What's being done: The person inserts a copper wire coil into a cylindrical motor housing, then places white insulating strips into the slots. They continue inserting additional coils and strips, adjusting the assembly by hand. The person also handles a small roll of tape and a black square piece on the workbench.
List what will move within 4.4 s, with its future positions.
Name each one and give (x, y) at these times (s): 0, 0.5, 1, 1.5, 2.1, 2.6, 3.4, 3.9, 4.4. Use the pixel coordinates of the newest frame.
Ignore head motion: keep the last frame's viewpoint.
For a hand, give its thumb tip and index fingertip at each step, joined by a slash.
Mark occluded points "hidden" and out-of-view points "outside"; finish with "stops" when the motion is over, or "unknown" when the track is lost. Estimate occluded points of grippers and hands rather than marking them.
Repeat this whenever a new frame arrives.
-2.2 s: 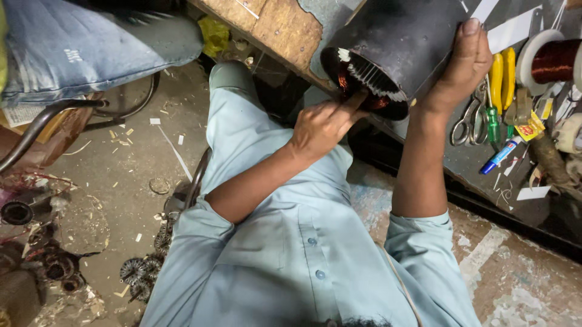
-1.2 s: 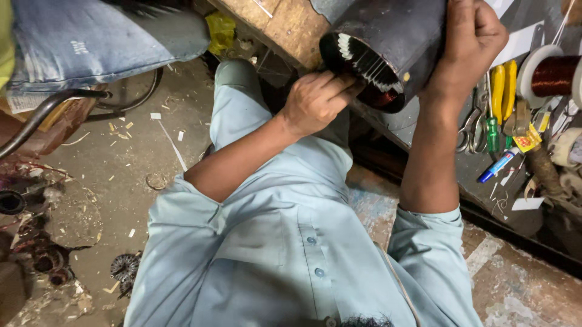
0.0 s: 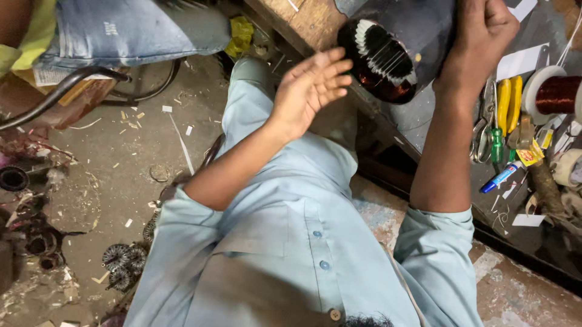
black cylindrical motor housing: (398, 44) (413, 42) (421, 51) (442, 69) stops
white insulating strip: hidden hidden hidden (442, 114) (423, 127) (438, 86) (430, 114) (493, 65) (476, 79)
small bunch of white strips: hidden hidden hidden (463, 57) (463, 57) (470, 53) (463, 84) stops
left hand: (327, 63)/(345, 57) (354, 136)/(327, 137) (367, 179)/(355, 172) (362, 129)/(357, 133) (487, 82)/(506, 38) (479, 82)/(514, 36) (511, 19)/outside (487, 53)/(499, 40) (486, 74)/(483, 67)
right hand: outside/(478, 28) (492, 10)/(475, 43) (514, 37)/(483, 48) (459, 120)/(461, 115) (398, 155)/(420, 133) (443, 77)/(453, 65) (440, 120)/(438, 120) (474, 70)/(497, 60) (457, 85)/(455, 83)

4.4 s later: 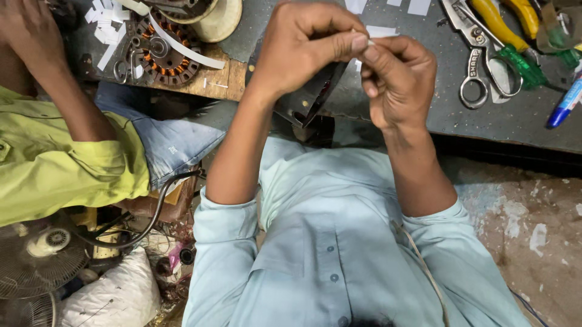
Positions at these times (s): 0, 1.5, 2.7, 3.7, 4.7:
black cylindrical motor housing: (309, 91) (294, 72) (287, 78) (300, 70) (305, 68)
left hand: (362, 38)/(361, 32) (246, 38)/(258, 41) (249, 61)/(256, 58) (251, 47)/(261, 47) (261, 49)/(271, 48)
right hand: (374, 52)/(375, 49) (331, 83)/(329, 77) (340, 103)/(341, 92) (332, 80)/(344, 78) (335, 87)/(329, 85)

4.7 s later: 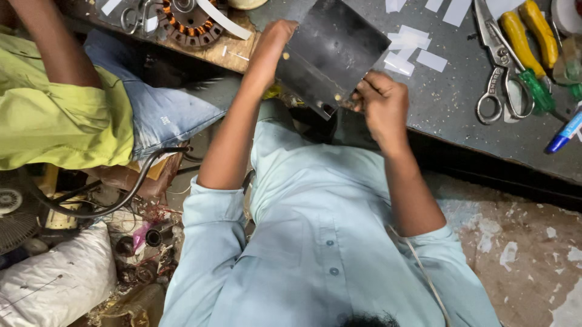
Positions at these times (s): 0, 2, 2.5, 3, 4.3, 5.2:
black cylindrical motor housing: (333, 56) (350, 33) (344, 33) (349, 42) (346, 57) (355, 51)
left hand: (286, 30)/(296, 31) outside outside/(322, 7) outside/(326, 4) (326, 110)/(328, 97) (333, 102)/(333, 95)
right hand: (359, 81)/(352, 79) (391, 37)/(411, 26) unknown

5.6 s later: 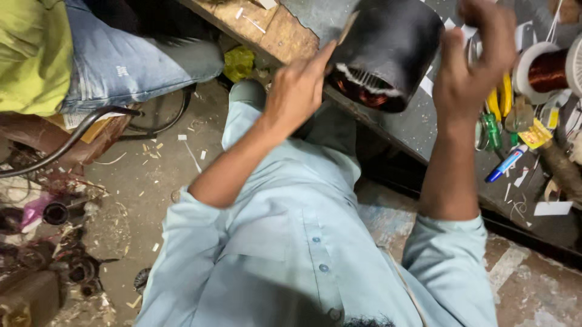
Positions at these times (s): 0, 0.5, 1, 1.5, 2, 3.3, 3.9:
black cylindrical motor housing: (387, 53) (387, 49) (381, 43) (382, 31) (347, 42) (350, 60) (347, 52)
left hand: (321, 66)/(334, 33) (341, 73)/(327, 33) (319, 30)/(300, 2) (383, 25)/outside (333, 91)/(339, 73) (330, 104)/(323, 108) (333, 87)/(308, 68)
right hand: (449, 31)/(462, 18) (404, 29)/outside (404, 9)/outside (418, 70)/(418, 38) (344, 93)/(350, 76) (349, 108)/(356, 102) (346, 84)/(354, 73)

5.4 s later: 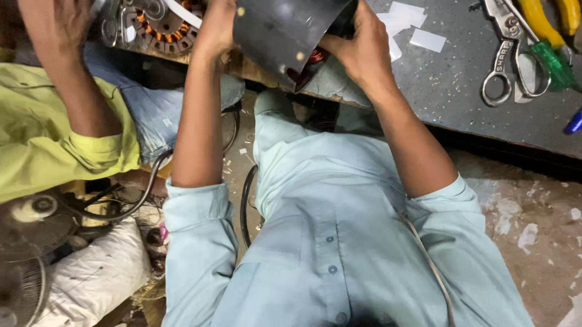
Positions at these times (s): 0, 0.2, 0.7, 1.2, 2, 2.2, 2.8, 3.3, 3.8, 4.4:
black cylindrical motor housing: (291, 36) (282, 39) (277, 47) (280, 48) (298, 63) (319, 59) (339, 44) (343, 47) (333, 43) (345, 23)
left hand: outside outside (231, 2)/outside outside (259, 21)/(269, 24) (283, 45)/(284, 38) (324, 10)/(327, 11) (330, 32)/(331, 8) (307, 8)/(315, 5) (306, 67)/(269, 12)
right hand: (319, 39)/(334, 5) (312, 42)/(330, 6) (311, 50)/(319, 6) (314, 45)/outside (345, 62)/(336, 29) (349, 56)/(353, 36) (361, 46)/(366, 16) (369, 46)/(371, 27) (357, 29)/(355, 14) (366, 12)/(362, 6)

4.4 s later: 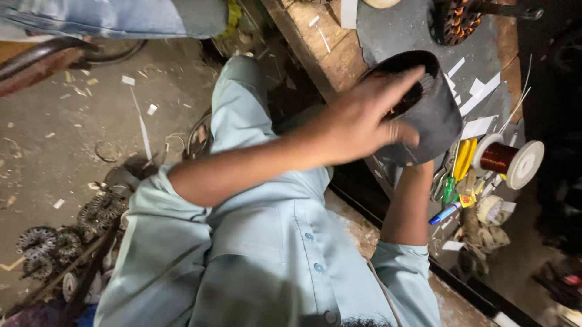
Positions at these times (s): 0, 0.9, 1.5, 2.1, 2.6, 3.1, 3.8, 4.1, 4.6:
white insulating strip: hidden (458, 96) (461, 87) (456, 75) (449, 66) (442, 56) (451, 61) (449, 58) (446, 58)
left hand: (410, 138)/(413, 71) (364, 99)/(362, 86) (447, 97)/(473, 71) (463, 70)/(466, 66) (466, 138)/(485, 144) (449, 57)/(447, 49) (449, 63)/(451, 53) (447, 64)/(445, 54) (452, 66)/(452, 54)
right hand: (404, 99)/(402, 90) (469, 91)/(466, 77) (481, 97)/(465, 98) (409, 95)/(432, 70) (433, 69)/(428, 63) (432, 64)/(439, 55) (437, 68)/(449, 60) (441, 66)/(449, 56) (427, 65)/(439, 54)

